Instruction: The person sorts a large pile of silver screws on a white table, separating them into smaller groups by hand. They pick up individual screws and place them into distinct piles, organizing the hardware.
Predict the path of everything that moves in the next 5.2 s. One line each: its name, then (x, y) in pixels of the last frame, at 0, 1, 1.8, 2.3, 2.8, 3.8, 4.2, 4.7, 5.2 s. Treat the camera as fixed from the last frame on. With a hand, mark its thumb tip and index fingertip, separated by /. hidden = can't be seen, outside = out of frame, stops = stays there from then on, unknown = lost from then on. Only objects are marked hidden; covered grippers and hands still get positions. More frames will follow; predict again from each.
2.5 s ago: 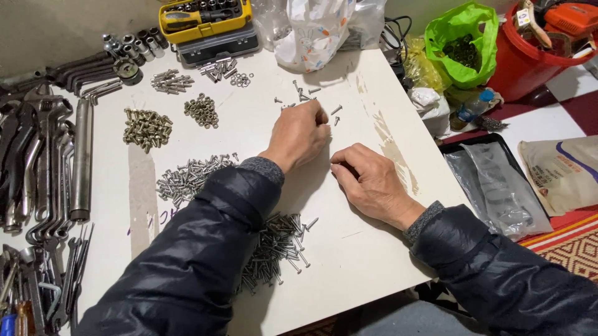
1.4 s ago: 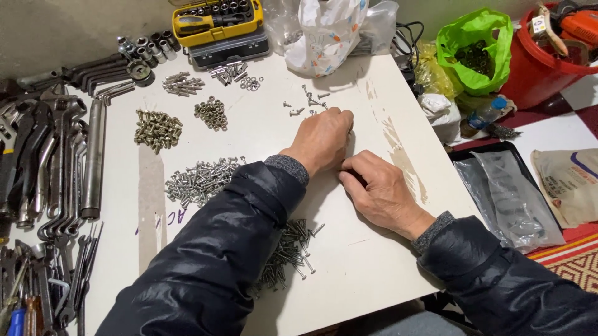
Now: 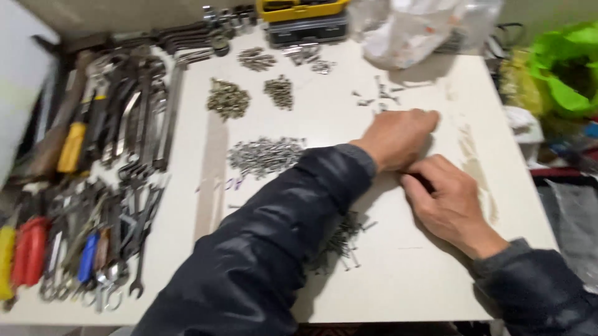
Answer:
left hand: (426, 136)/(432, 126) (396, 141)/(402, 142) (265, 152)/(277, 149) (321, 144)/(323, 140) (379, 123)/(380, 114) (375, 133)/(377, 131) (362, 144)/(367, 139) (267, 160)/(267, 159) (264, 162)/(270, 160)
right hand: (405, 175)/(405, 172) (404, 176)/(401, 172) (402, 178)/(400, 180) (402, 175)/(399, 174) (404, 177)/(401, 172) (406, 176)/(402, 174) (406, 176)/(401, 175) (410, 154)/(409, 146) (399, 130)/(403, 109)

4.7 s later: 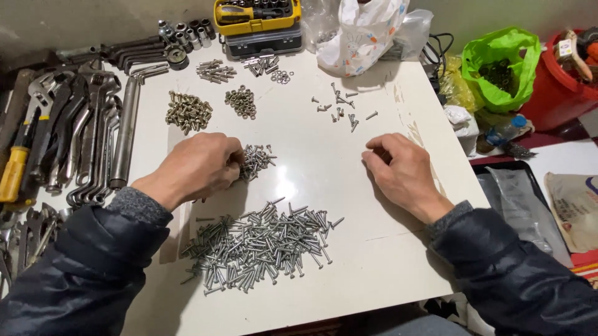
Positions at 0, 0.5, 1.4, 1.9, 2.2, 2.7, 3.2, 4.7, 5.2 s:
left hand: (236, 169)/(236, 168) (232, 171)/(239, 169) (273, 211)/(278, 207) (277, 205)/(277, 202) (279, 213)/(275, 212) (275, 215)/(274, 217) (269, 210)/(269, 215) (274, 212)/(272, 220) (274, 212)/(271, 217)
right hand: (369, 151)/(368, 144) (357, 131)/(359, 112) (333, 134)/(344, 120) (331, 130)/(340, 121) (343, 144)/(342, 139) (338, 163)/(328, 162) (313, 198)/(304, 190) (345, 117)/(334, 106) (339, 121)/(336, 109)

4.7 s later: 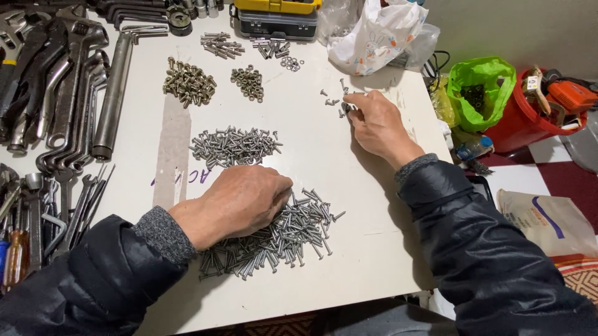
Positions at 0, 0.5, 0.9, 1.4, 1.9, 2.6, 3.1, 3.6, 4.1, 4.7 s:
left hand: (285, 198)/(280, 206) (288, 198)/(280, 203) (283, 199)/(279, 203) (269, 174)/(278, 178) (321, 135)/(323, 135) (347, 108)/(345, 106) (335, 122)/(328, 121) (273, 145)/(273, 141) (332, 102)/(332, 95) (336, 100)/(334, 101)
right hand: (355, 113)/(345, 100) (349, 115)/(347, 103) (350, 118)/(354, 113) (301, 203)/(300, 197) (343, 163)/(336, 159) (346, 166)/(339, 162) stops

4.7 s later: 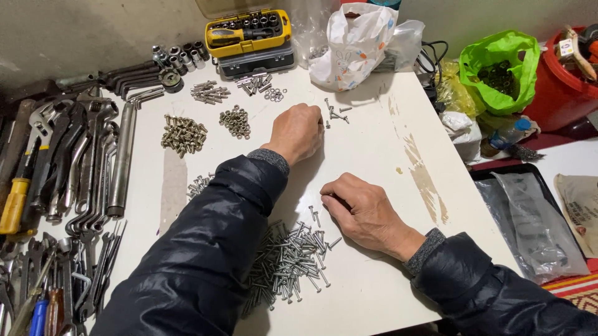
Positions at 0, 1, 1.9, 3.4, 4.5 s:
left hand: (316, 125)/(315, 126) (315, 128)/(316, 129) (315, 133)/(315, 130) (233, 181)/(232, 165) (303, 120)/(303, 104)

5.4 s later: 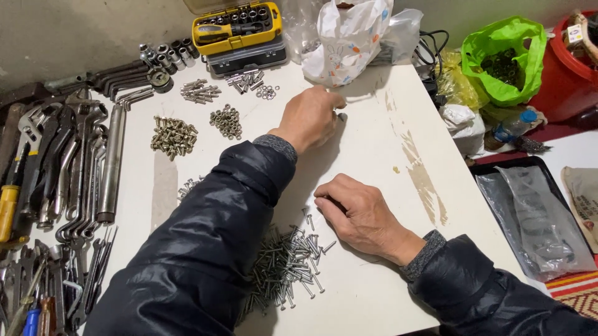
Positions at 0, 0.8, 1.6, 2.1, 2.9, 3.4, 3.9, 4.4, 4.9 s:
left hand: (330, 109)/(338, 108) (338, 114)/(339, 116) (226, 173)/(231, 169) (222, 178)/(228, 174) (271, 177)/(275, 176) (321, 125)/(322, 117) (285, 151)/(284, 151) (212, 185)/(216, 181) (211, 185)/(215, 183)
right hand: (317, 199)/(310, 198) (319, 199)/(312, 199) (314, 201)/(307, 200) (337, 137)/(334, 132) (328, 122)/(322, 116) (342, 118)/(335, 113) (344, 115)/(344, 104) (344, 109)/(342, 100) (340, 106)/(342, 106)

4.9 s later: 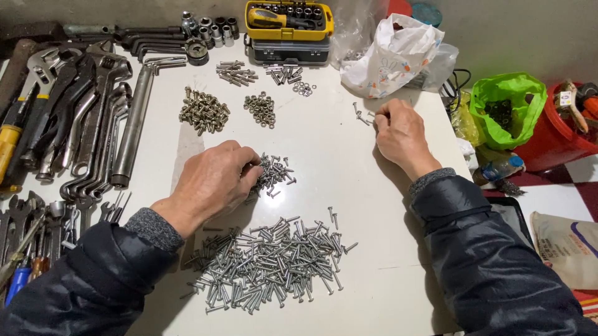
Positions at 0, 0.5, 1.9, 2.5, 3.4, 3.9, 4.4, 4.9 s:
long silver screw: (355, 107) (355, 107) (355, 107) (355, 107) (348, 109) (341, 123) hidden hidden
left hand: (255, 167)/(256, 166) (254, 170)/(254, 170) (206, 240)/(213, 233) (221, 240)/(230, 236) (224, 236)/(229, 234) (198, 238)/(203, 224) (189, 258)/(188, 236) (189, 298)/(188, 245)
right hand: (380, 116)/(379, 117) (367, 124)/(370, 125) (374, 115)/(373, 104) (354, 121)/(354, 115) (348, 113)/(355, 106) (344, 130)/(348, 131) (307, 222)/(302, 214) (318, 216)/(311, 202)

